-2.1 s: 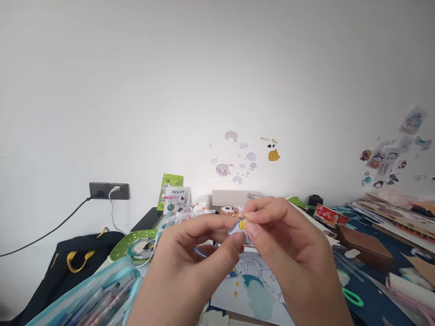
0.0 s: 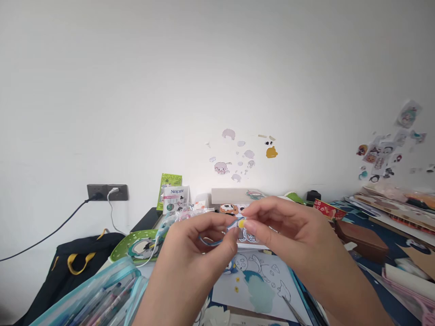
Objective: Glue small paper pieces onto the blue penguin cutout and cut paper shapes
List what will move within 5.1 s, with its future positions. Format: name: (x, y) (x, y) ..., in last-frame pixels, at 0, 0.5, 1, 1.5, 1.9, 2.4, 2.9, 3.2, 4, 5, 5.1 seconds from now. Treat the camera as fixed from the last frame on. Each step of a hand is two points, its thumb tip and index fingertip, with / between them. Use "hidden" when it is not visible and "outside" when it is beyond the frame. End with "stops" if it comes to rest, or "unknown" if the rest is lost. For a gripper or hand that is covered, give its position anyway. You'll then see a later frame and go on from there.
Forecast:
blue penguin cutout with white back: (221, 235) (222, 235) (225, 241) (230, 250) (230, 250) (231, 252) (229, 249) (233, 244) (236, 231) (238, 235) (238, 235)
small yellow paper piece: (241, 224) (240, 222) (245, 232) (252, 240) (252, 242) (252, 245) (249, 241) (251, 230) (253, 222) hidden hidden
left hand: (247, 228)/(248, 224) (251, 227)/(250, 226) (253, 226)/(248, 237) (251, 242)/(245, 236) (252, 242)/(250, 240) (248, 243)/(239, 240) (255, 242)/(254, 248) (251, 235)/(250, 242) (246, 230)/(240, 232) (251, 233)/(246, 224) (253, 236)/(246, 226)
right hand: (243, 217)/(241, 220) (241, 218)/(240, 224) (251, 232)/(240, 231) (251, 237)/(248, 241) (250, 240)/(251, 243) (251, 245)/(250, 246) (263, 233)/(247, 232) (254, 226)/(252, 236) (251, 216)/(253, 225) (239, 220)/(237, 224) (239, 220)/(238, 225)

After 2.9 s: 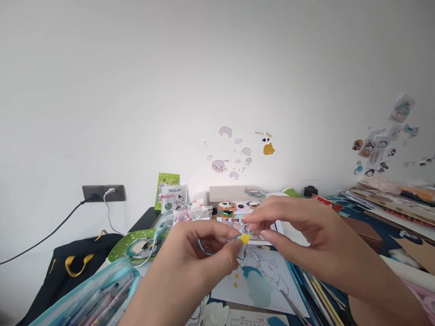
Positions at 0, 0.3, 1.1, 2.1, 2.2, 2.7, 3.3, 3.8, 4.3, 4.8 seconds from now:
blue penguin cutout with white back: (224, 246) (229, 242) (232, 229) (234, 232) (234, 232) (235, 234) (236, 235) (235, 231) stops
small yellow paper piece: (245, 238) (247, 227) (249, 219) hidden hidden (236, 223) (236, 225) (240, 214) (256, 210) (252, 215)
left hand: (250, 239)/(250, 245) (247, 232)/(246, 239) (242, 228)/(236, 229) (246, 230)/(242, 221) (249, 233)/(242, 223) (242, 223)/(235, 232) (242, 225)/(241, 233) (240, 223)/(237, 230) (242, 225)/(236, 231) (240, 222)/(236, 231)
right hand: (259, 229)/(242, 230) (250, 223)/(248, 233) (246, 213)/(249, 222) (234, 217)/(233, 221) (235, 217)/(234, 222) (241, 213)/(239, 221) (234, 215)/(239, 226) (240, 208)/(243, 220) (252, 214)/(255, 214) (249, 216)/(247, 218)

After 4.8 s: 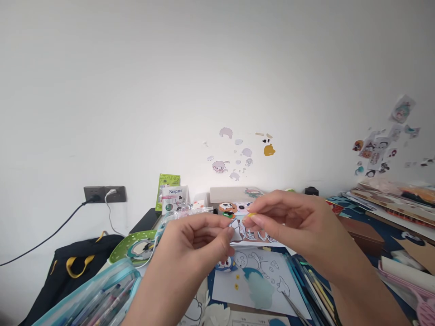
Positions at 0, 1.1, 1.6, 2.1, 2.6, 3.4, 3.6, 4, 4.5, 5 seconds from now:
blue penguin cutout with white back: (235, 231) (223, 214) (229, 224) (235, 226) (235, 227) (234, 231) (234, 230) stops
small yellow paper piece: (251, 215) (225, 214) (232, 220) (248, 211) (243, 219) (235, 219) (233, 218) (232, 218) stops
left hand: (240, 222)/(237, 231) (233, 210)/(233, 205) (239, 216)/(238, 218) (241, 229)/(239, 225) (242, 231)/(240, 224) (241, 218)/(241, 228) (238, 216)/(239, 226) (240, 216)/(240, 226) (238, 216)/(242, 223) (240, 214)/(236, 227)
right hand: (249, 216)/(247, 218) (237, 213)/(224, 224) (237, 215)/(235, 219) (247, 201)/(256, 221) (244, 208)/(259, 229) (239, 209)/(248, 230) (238, 212)/(248, 229) (238, 213)/(248, 229) (239, 211)/(248, 228) (234, 213)/(242, 228)

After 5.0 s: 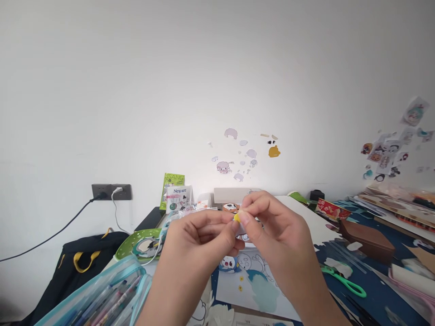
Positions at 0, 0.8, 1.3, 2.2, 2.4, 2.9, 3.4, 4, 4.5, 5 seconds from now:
blue penguin cutout with white back: (239, 230) (240, 230) (241, 232) (242, 245) (243, 248) (243, 250) (244, 247) (243, 243) stops
small yellow paper piece: (237, 218) (238, 219) (237, 220) (245, 229) (246, 232) (246, 233) (246, 231) (246, 228) stops
left hand: (249, 216)/(245, 228) (246, 219)/(245, 222) (248, 221)/(248, 231) (253, 226)/(252, 241) (255, 229)/(253, 243) (254, 231)/(252, 243) (256, 230)/(248, 240) (253, 224)/(254, 234) (249, 222)/(252, 233) (250, 223)/(251, 232)
right hand: (242, 214)/(250, 229) (237, 209)/(242, 224) (237, 211)/(243, 223) (246, 216)/(244, 229) (246, 218)/(245, 229) (245, 219)/(245, 232) (248, 224)/(244, 232) (245, 221)/(253, 235) (245, 220)/(251, 230) (247, 217)/(253, 230)

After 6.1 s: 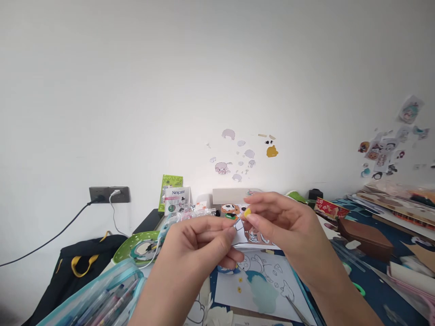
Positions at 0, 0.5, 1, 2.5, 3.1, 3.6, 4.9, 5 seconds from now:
blue penguin cutout with white back: (239, 234) (235, 234) (238, 238) (242, 238) (240, 244) (249, 247) (233, 256) (232, 257)
small yellow paper piece: (247, 213) (237, 219) (239, 225) (241, 227) (241, 229) (251, 235) (255, 242) (256, 242)
left hand: (244, 223)/(244, 236) (242, 218)/(244, 231) (243, 220)/(244, 232) (245, 227)/(246, 233) (249, 226)/(247, 241) (262, 237)/(257, 241) unknown
right hand: (245, 215)/(243, 208) (251, 223)/(232, 231) (253, 218)/(245, 214) (245, 221)/(252, 239) (245, 219)/(241, 230) (253, 235)/(252, 235) (264, 240)/(268, 256) (259, 239)/(259, 245)

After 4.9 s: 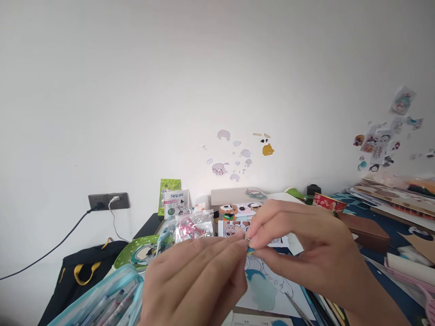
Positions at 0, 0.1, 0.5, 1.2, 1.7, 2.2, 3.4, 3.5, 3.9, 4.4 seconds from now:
blue penguin cutout with white back: (224, 256) (223, 257) (236, 241) (229, 243) (228, 242) (231, 244) (226, 241) (227, 241) (232, 248) (234, 249)
small yellow paper piece: (244, 241) (244, 241) (242, 220) (231, 229) (229, 228) (232, 231) (227, 225) (228, 227) (233, 235) (234, 234)
right hand: (253, 239)/(254, 254) (248, 238)/(247, 244) (239, 219)/(245, 230) (247, 239)/(230, 240) (246, 236)/(226, 236) (234, 227)/(233, 230) (234, 217)/(230, 228) (236, 218)/(227, 221) (232, 225)/(230, 233) (236, 221)/(231, 231)

